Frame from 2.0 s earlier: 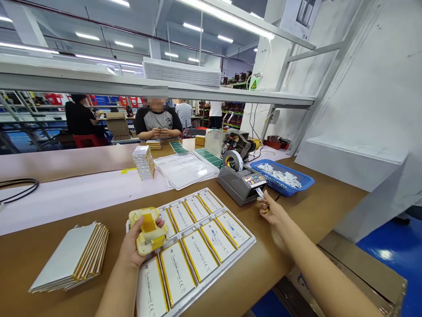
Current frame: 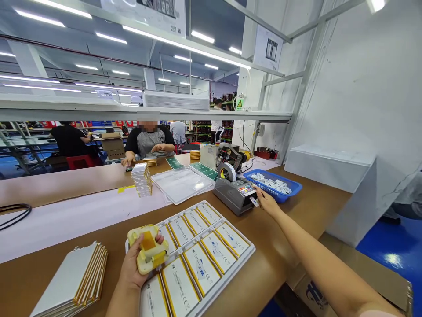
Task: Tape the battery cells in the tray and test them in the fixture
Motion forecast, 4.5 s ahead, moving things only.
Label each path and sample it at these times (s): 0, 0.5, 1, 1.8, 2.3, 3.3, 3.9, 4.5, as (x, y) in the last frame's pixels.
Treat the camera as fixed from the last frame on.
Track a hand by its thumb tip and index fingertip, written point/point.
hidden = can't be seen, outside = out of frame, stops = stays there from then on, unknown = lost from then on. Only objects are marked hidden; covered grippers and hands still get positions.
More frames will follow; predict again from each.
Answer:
yellow plastic fixture: (148, 247) (148, 252) (149, 252) (148, 247) (148, 248) (135, 253) (134, 249) (140, 251)
short tape strip: (255, 202) (234, 203) (173, 298) (177, 292) stops
short tape strip: hidden hidden hidden hidden (254, 202) outside stops
thin black pick tool: hidden hidden (176, 287) (240, 234) (267, 211) (151, 312) (194, 250) (243, 242)
left hand: (149, 236)/(155, 233) (148, 238)/(154, 236) (143, 239)/(156, 235) (148, 236)/(156, 232) (148, 237)/(153, 232) (128, 241)/(140, 235) (130, 240)/(140, 232) (141, 242)/(148, 234)
right hand: (257, 190)/(254, 190) (237, 200)/(240, 205) outside/(176, 287) (257, 190)/(255, 187) (262, 201)/(258, 210) outside/(155, 307) (189, 263)/(187, 249) (242, 244)/(237, 241)

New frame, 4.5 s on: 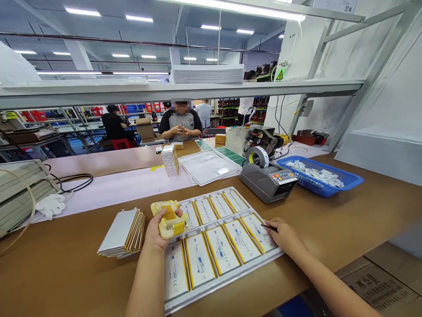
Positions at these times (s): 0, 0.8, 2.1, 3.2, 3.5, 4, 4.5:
thin black pick tool: (269, 227) (265, 221) (244, 222) (220, 239) hidden hidden hidden
right hand: (267, 229)/(261, 225) (262, 234)/(263, 230) (242, 237)/(245, 231) (217, 257)/(221, 248) (200, 253)/(205, 246) (198, 257)/(201, 249) (191, 267)/(195, 258)

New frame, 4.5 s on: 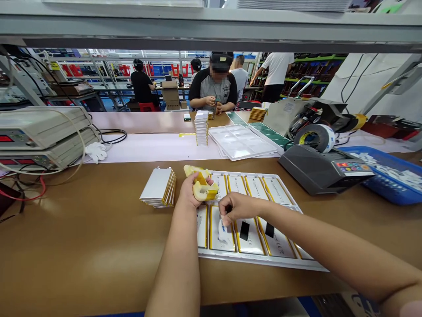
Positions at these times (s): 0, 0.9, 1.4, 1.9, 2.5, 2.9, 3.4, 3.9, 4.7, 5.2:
yellow plastic fixture: (201, 182) (184, 174) (185, 169) (183, 168) (196, 170) (222, 184) (220, 185) (226, 182) (222, 187) (215, 186)
white battery cell with yellow edges: (307, 230) (307, 230) (307, 230) (307, 230) (307, 230) (307, 230) (307, 230) (307, 230) (277, 175) (216, 179)
thin black pick tool: hidden hidden hidden hidden (300, 221) (303, 207) (296, 192) (315, 196) hidden hidden
left hand: (199, 173)/(205, 174) (172, 166)/(189, 159) (178, 162)/(190, 153) (179, 160)/(186, 150) (195, 162)/(201, 156) (223, 173)/(229, 177) (221, 175)/(226, 177) (223, 171)/(232, 170) (217, 173)/(229, 177) (199, 168)/(220, 167)
right hand: (222, 228)/(225, 221) (200, 219)/(204, 213) (334, 205)/(320, 199) outside (309, 220)/(297, 213) (304, 206)/(295, 197) (299, 194)/(291, 189) (320, 193)/(318, 195) (278, 175)/(281, 180) (270, 161)/(273, 163)

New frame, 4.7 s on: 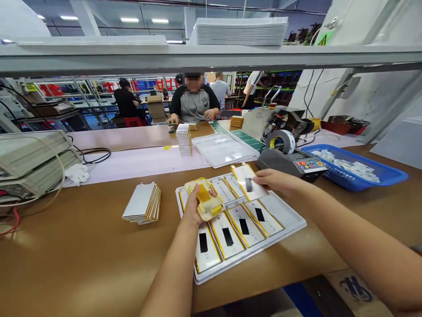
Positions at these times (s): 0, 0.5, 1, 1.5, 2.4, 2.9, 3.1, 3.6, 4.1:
yellow plastic fixture: (205, 198) (198, 198) (196, 197) (192, 200) (188, 200) (188, 199) (187, 198) (178, 190) (146, 192)
white battery cell with yellow edges: (249, 182) (197, 192) (196, 192) (192, 195) hidden hidden hidden hidden hidden
white battery cell with yellow edges: (262, 217) (262, 217) (262, 217) (262, 217) (262, 217) (262, 217) (262, 217) (272, 196) (277, 198)
white battery cell with yellow edges: (254, 184) (254, 184) (254, 184) (254, 184) (191, 194) (190, 192) (190, 192) hidden hidden
thin black pick tool: hidden hidden (258, 177) (257, 182) (254, 195) (268, 209) (272, 209) hidden hidden
left hand: (199, 186)/(210, 188) (181, 183)/(202, 180) (181, 181)/(198, 182) (179, 181)/(197, 184) (175, 185)/(191, 182) (190, 189)/(192, 182) (189, 188)/(190, 182) (184, 183)/(175, 173) (148, 198)/(141, 185)
right hand: (253, 182)/(256, 186) (247, 168)/(251, 170) (260, 173)/(259, 174) (252, 177)/(255, 181) (252, 189)/(256, 192) (268, 202)/(271, 205) (263, 198)/(265, 209) (268, 190)/(264, 195) (270, 191)/(266, 199)

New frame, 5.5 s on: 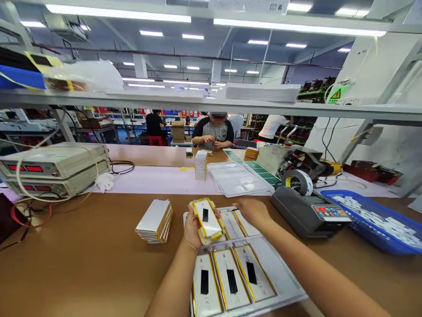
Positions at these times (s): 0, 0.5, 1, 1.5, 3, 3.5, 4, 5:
yellow plastic fixture: (206, 224) (204, 222) (203, 224) (205, 225) (167, 191) (162, 203) (207, 228) (194, 221)
white battery cell with yellow edges: (254, 271) (254, 271) (254, 271) (254, 271) (259, 227) (257, 232) (244, 224) (196, 213)
white battery cell with yellow edges: (249, 220) (249, 220) (239, 207) (204, 217) hidden hidden hidden hidden
short tape strip: (251, 272) (251, 272) (251, 272) (251, 272) (257, 227) (256, 231) (242, 228) (195, 213)
thin black pick tool: (235, 210) (254, 216) (247, 217) (239, 218) hidden hidden hidden hidden
left hand: (192, 206)/(211, 205) (190, 204)/(207, 205) (190, 205)/(208, 207) (185, 206)/(209, 205) (167, 186)/(164, 184) (164, 211)/(157, 202) (203, 214)/(215, 220) (179, 209)/(196, 203)
right hand: (235, 205)/(238, 209) (255, 211)/(254, 211) (239, 204)/(238, 209) (237, 210)/(242, 215) (263, 221)/(261, 231) (261, 222)/(261, 232) (245, 218)/(248, 228) (236, 214)/(236, 213)

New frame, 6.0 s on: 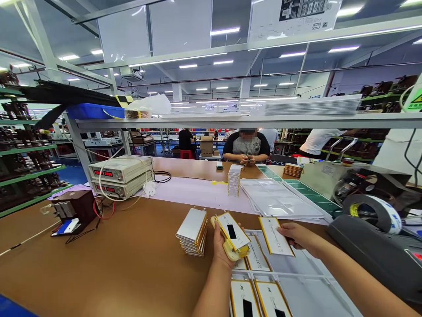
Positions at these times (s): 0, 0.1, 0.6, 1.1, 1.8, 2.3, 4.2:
yellow plastic fixture: (232, 240) (232, 242) (238, 239) (239, 243) (238, 242) (236, 242) (251, 256)
white battery cell with yellow edges: (273, 302) (273, 302) (273, 302) (273, 302) (273, 302) (282, 312) hidden
white battery cell with yellow edges: (275, 236) (273, 238) (262, 226) (240, 232) (240, 234) (237, 235) hidden
left hand: (218, 222)/(232, 221) (218, 222)/(231, 222) (225, 219)/(244, 222) (220, 220)/(245, 221) (240, 230)/(241, 227) (237, 230)/(240, 228) (234, 230)/(257, 241)
right hand: (273, 230)/(283, 235) (271, 231)/(279, 235) (263, 221)/(268, 227) (242, 228)/(249, 233) (303, 300)/(307, 307) (280, 290)/(284, 307) unknown

